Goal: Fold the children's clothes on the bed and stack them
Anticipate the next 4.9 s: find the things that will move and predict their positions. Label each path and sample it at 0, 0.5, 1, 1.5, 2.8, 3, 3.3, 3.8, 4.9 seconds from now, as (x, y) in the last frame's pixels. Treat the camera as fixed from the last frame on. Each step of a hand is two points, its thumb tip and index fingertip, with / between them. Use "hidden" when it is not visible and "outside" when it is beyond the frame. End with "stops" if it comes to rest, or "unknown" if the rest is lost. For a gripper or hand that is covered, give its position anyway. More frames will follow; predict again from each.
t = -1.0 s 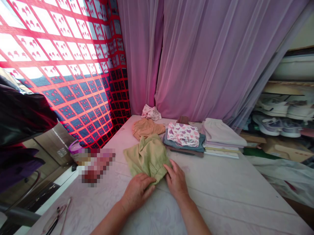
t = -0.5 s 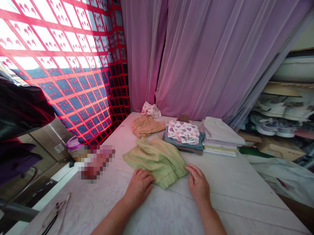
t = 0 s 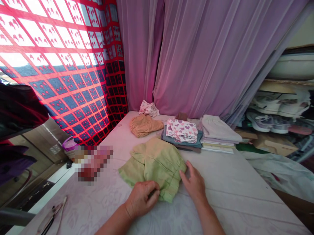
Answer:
light green shorts: (155, 167) (161, 170) (177, 177) (174, 179) (176, 179) (174, 184) (170, 181) stops
left hand: (157, 191)/(158, 194) (136, 167)/(138, 163) (151, 165)/(149, 154) (154, 167)/(153, 155) (143, 173)/(147, 175) (141, 184)/(141, 188) (154, 149)/(154, 147) (155, 145)/(153, 145) (139, 160)/(139, 155)
right hand: (182, 169)/(186, 161) (187, 158)/(188, 158) (216, 174)/(218, 167) (172, 152)/(164, 149) (218, 195)/(211, 194) (215, 200)/(206, 194) (191, 156)/(190, 157) (197, 155)/(197, 156) (184, 172)/(180, 172)

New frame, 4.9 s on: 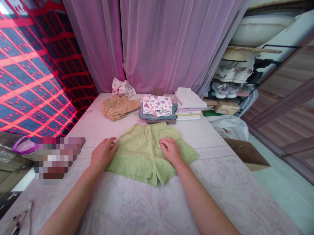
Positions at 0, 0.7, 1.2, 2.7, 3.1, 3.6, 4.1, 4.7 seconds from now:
light green shorts: (150, 153) (154, 152) (154, 152) (147, 143) (146, 146) stops
left hand: (117, 144)/(116, 139) (142, 136)/(144, 134) (152, 130)/(148, 127) (159, 155)/(161, 154) (170, 153)/(175, 151) (163, 152)/(166, 155) (167, 158)/(173, 155) (163, 153)/(165, 153)
right hand: (162, 144)/(158, 144) (151, 166)/(157, 170) (160, 167)/(160, 170) (178, 160)/(177, 161) (181, 163)/(179, 164) (179, 166)/(176, 157) (179, 158)/(174, 149) (174, 159)/(169, 155)

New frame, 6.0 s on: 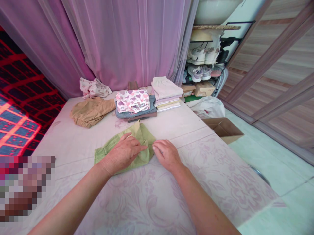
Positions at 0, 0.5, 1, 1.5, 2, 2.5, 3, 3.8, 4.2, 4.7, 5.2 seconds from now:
left hand: (138, 151)/(146, 151) (137, 151)/(145, 152) (141, 148)/(148, 149) (145, 146)/(149, 146) (151, 144)/(156, 142) (155, 150)/(156, 140) (150, 161)/(151, 148) (147, 147)/(147, 146) (147, 147)/(146, 148) (150, 151)/(150, 149) (153, 154)/(156, 149)
right hand: (155, 147)/(152, 147) (157, 152)/(149, 141) (156, 148)/(156, 151) (156, 153)/(152, 154) (150, 158)/(148, 156) (165, 146)/(160, 146) (158, 145)/(156, 146) (155, 149)/(154, 141) (157, 151)/(156, 146) (157, 148)/(158, 150) (162, 145)/(162, 146)

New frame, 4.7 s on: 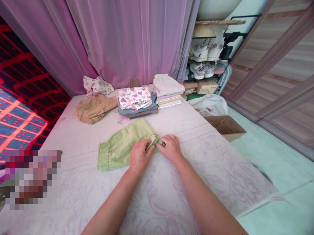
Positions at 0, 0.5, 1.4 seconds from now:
left hand: (151, 147)/(151, 144) (153, 149)/(157, 145) (147, 160)/(151, 153)

